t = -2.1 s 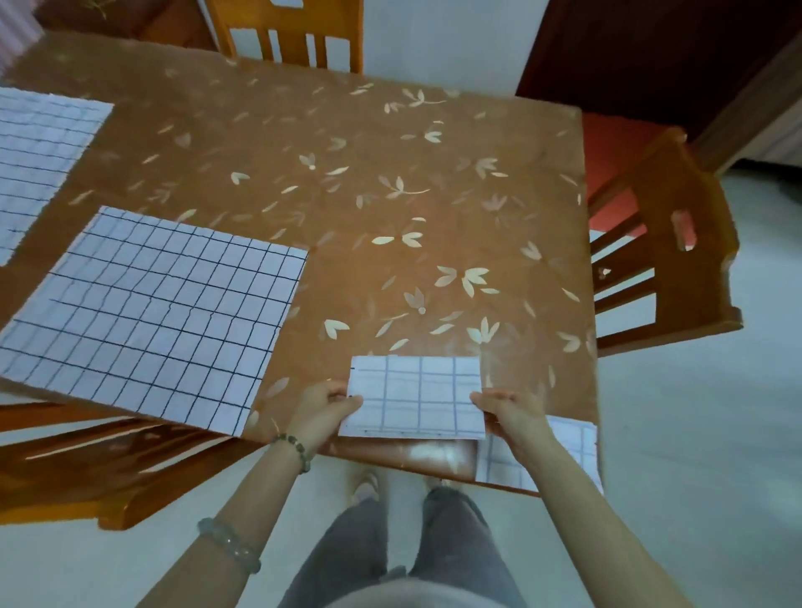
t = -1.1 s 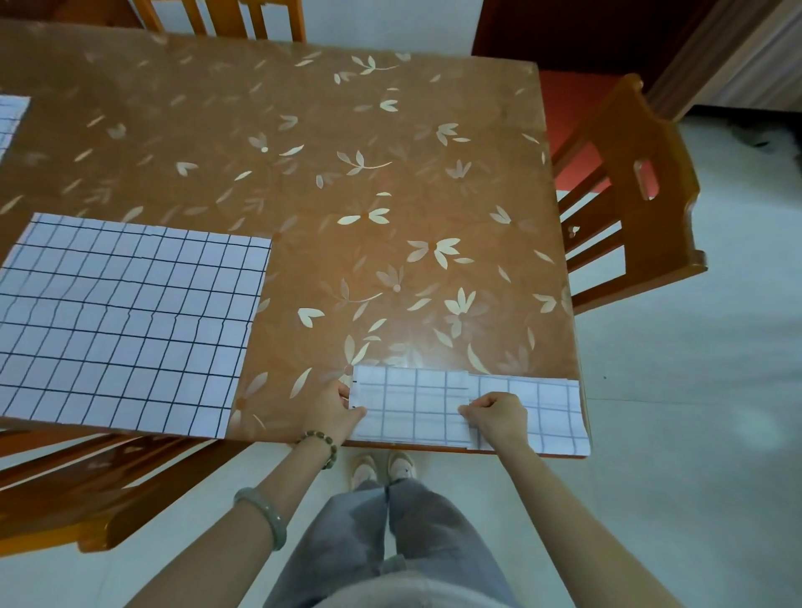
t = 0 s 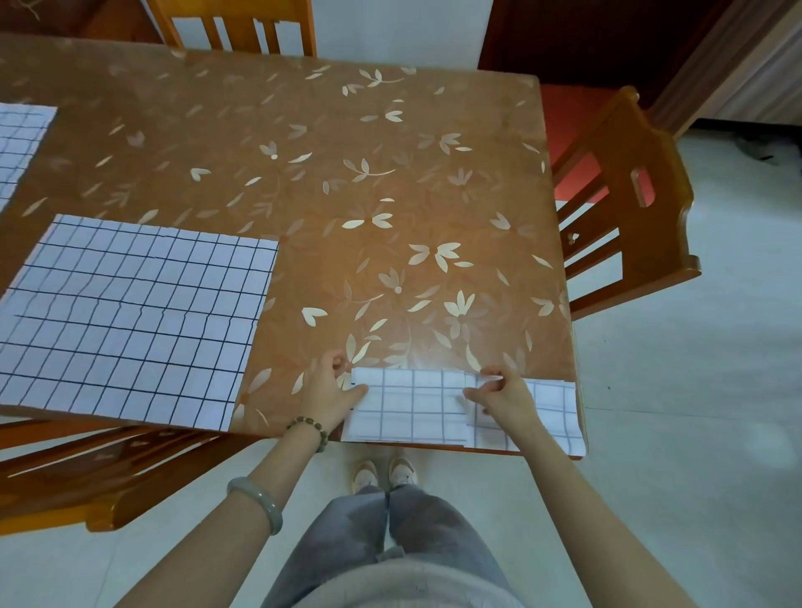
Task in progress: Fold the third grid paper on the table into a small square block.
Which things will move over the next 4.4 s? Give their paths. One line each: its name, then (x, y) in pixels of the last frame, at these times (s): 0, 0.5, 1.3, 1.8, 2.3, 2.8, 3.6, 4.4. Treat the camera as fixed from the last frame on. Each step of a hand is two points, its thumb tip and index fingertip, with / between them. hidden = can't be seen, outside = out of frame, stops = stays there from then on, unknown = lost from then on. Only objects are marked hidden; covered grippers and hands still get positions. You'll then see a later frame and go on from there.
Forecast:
left hand: (367, 387)/(348, 356) (373, 235)/(306, 146) (302, 161)/(154, 8) (82, 350)/outside unknown
right hand: (462, 393)/(478, 378) (476, 237)/(555, 138) (482, 127)/outside (243, 257)/(229, 67) outside outside outside outside

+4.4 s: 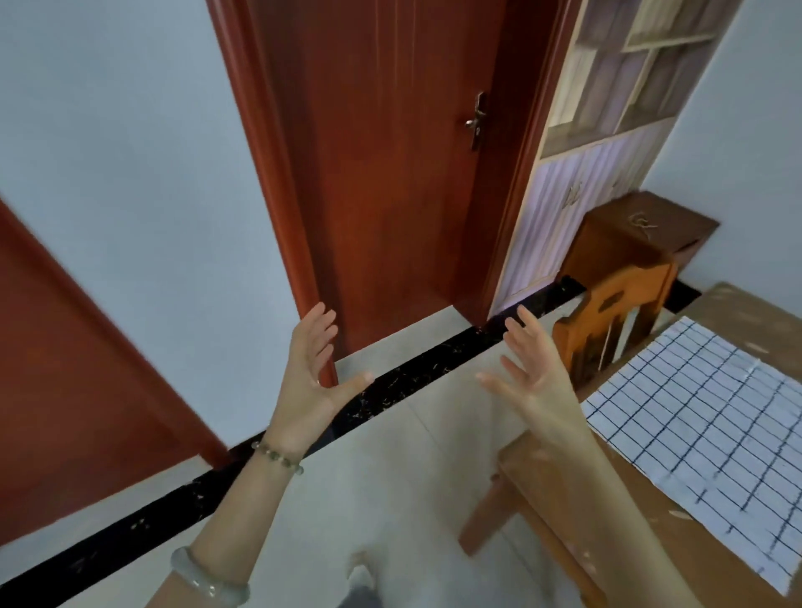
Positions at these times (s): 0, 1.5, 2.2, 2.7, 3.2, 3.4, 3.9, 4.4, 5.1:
white grid paper sheet: (717, 432) (717, 432) (717, 432) (717, 432) (717, 432) (717, 432) (693, 429) (706, 425) (692, 433)
left hand: (378, 376)/(331, 304) (591, 178)/(611, 159) (673, 230)/(733, 217) (753, 275)/outside (758, 338)/outside (754, 360)/(794, 371) (760, 380)/(780, 371) (788, 374)/(775, 367) outside
right hand: (475, 376)/(513, 305) (617, 211)/(674, 203) (672, 245)/(733, 254) (738, 311)/outside (732, 372)/(792, 405) (703, 389)/(761, 424) (673, 389)/(734, 435) (699, 398)/(742, 440) (792, 577)/outside

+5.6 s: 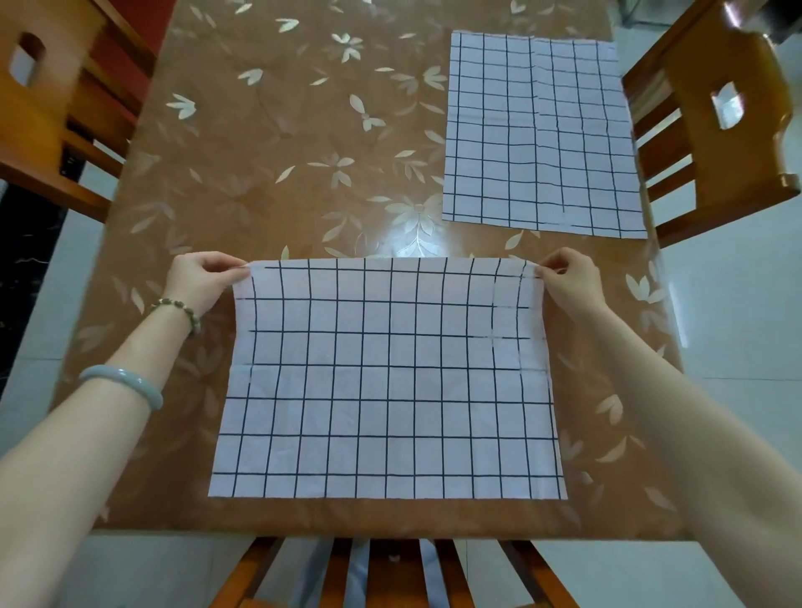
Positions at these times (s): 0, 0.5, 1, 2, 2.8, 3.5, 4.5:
white grid paper sheet: (388, 374) (388, 384) (392, 410) (403, 429) (403, 427) (403, 411) (403, 404)
left hand: (250, 270)/(249, 268) (204, 304)/(201, 301) (221, 450)/(221, 450) (260, 458)/(251, 469) (270, 389)/(262, 388) (261, 371)/(258, 367) (267, 362)/(268, 362)
right hand: (540, 268)/(540, 268) (577, 297)/(574, 287) (581, 428)/(560, 430) (585, 424)/(563, 423) (539, 357)/(545, 360) (559, 358)/(553, 362) (547, 351)/(549, 336)

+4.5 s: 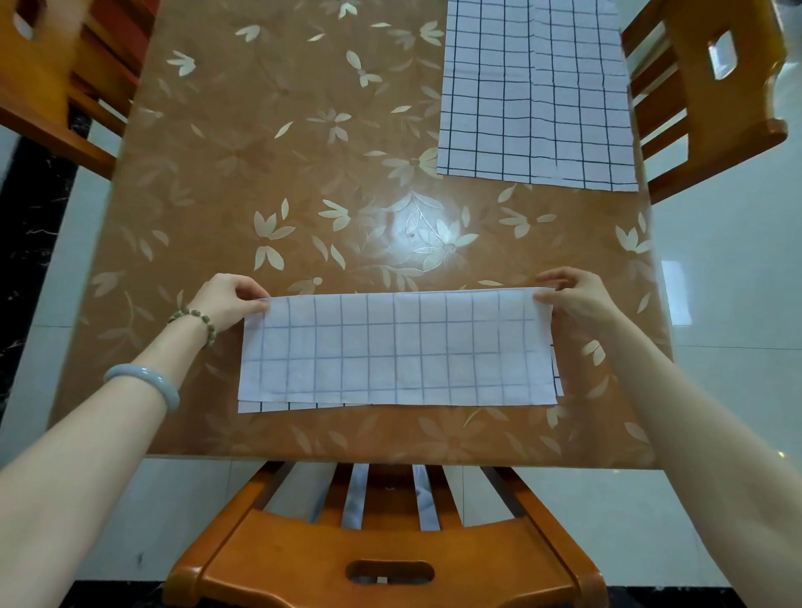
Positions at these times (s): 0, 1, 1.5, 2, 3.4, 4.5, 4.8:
white grid paper sheet: (399, 349) (397, 347) (398, 348) (398, 348) (396, 347) (417, 365) (444, 362)
left hand: (269, 306)/(270, 305) (314, 296)/(305, 262) (388, 333)/(375, 297) (310, 318)/(279, 288) (259, 328)/(256, 338) (368, 277)/(362, 293) (489, 329)/(480, 338)
right hand: (536, 295)/(537, 282) (488, 295)/(485, 275) (397, 327)/(404, 305) (523, 312)/(542, 283) (393, 362)/(402, 309) (424, 326)/(419, 307) (501, 293)/(480, 311)

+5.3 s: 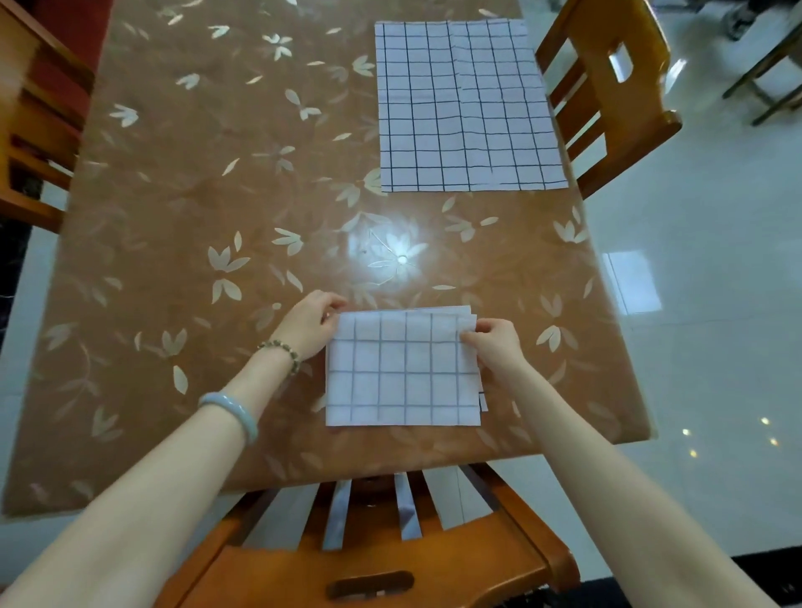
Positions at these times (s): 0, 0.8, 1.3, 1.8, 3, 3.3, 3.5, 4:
left hand: (333, 314)/(344, 304) (363, 358)/(362, 330) (379, 374)/(365, 325) (372, 386)/(344, 324) (351, 353)/(322, 311) (387, 404)/(372, 356) (384, 405)/(369, 361) (340, 397)/(328, 357)
right hand: (464, 337)/(461, 345) (467, 318)/(473, 299) (445, 317)/(446, 297) (445, 335)/(467, 301) (446, 324)/(464, 295) (391, 371)/(390, 334) (388, 378)/(388, 348) (440, 369)/(448, 336)

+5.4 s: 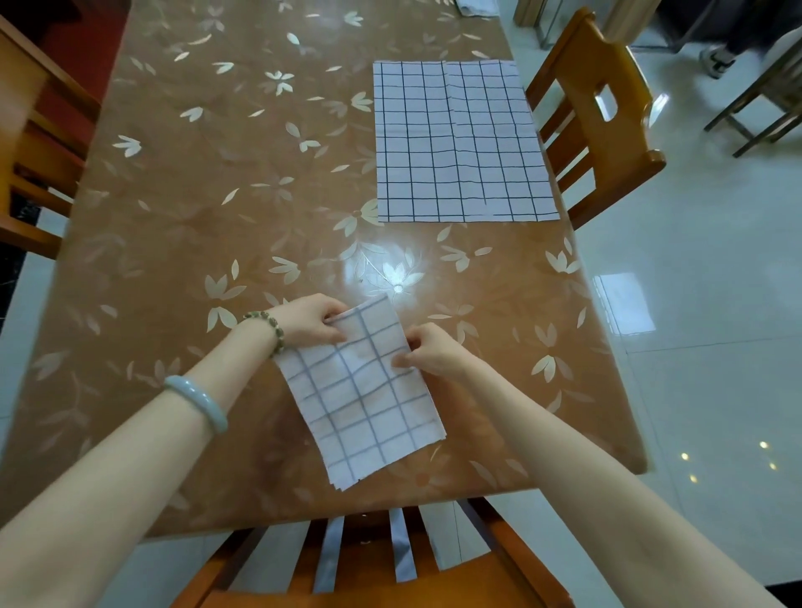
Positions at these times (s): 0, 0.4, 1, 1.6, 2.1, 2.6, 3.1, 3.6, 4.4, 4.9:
white grid paper sheet: (361, 389) (376, 386) (383, 394) (381, 406) (385, 423) (386, 423) (387, 424) (385, 424) (376, 424) (385, 424)
left hand: (350, 337)/(345, 339) (320, 358)/(318, 352) (338, 369)/(330, 376) (319, 381)/(329, 382) (334, 408)/(330, 390) (338, 412)/(329, 385) (392, 449)/(382, 400) (387, 447)/(363, 393) (362, 455)/(337, 393) (378, 445)/(358, 385)
right hand: (399, 362)/(391, 357) (414, 368)/(412, 362) (431, 383)/(426, 378) (432, 367)/(428, 378) (432, 380)/(429, 372) (438, 382)/(425, 376) (437, 386)/(427, 371) (397, 417)/(407, 380) (373, 426)/(382, 393) (398, 402)/(404, 368)

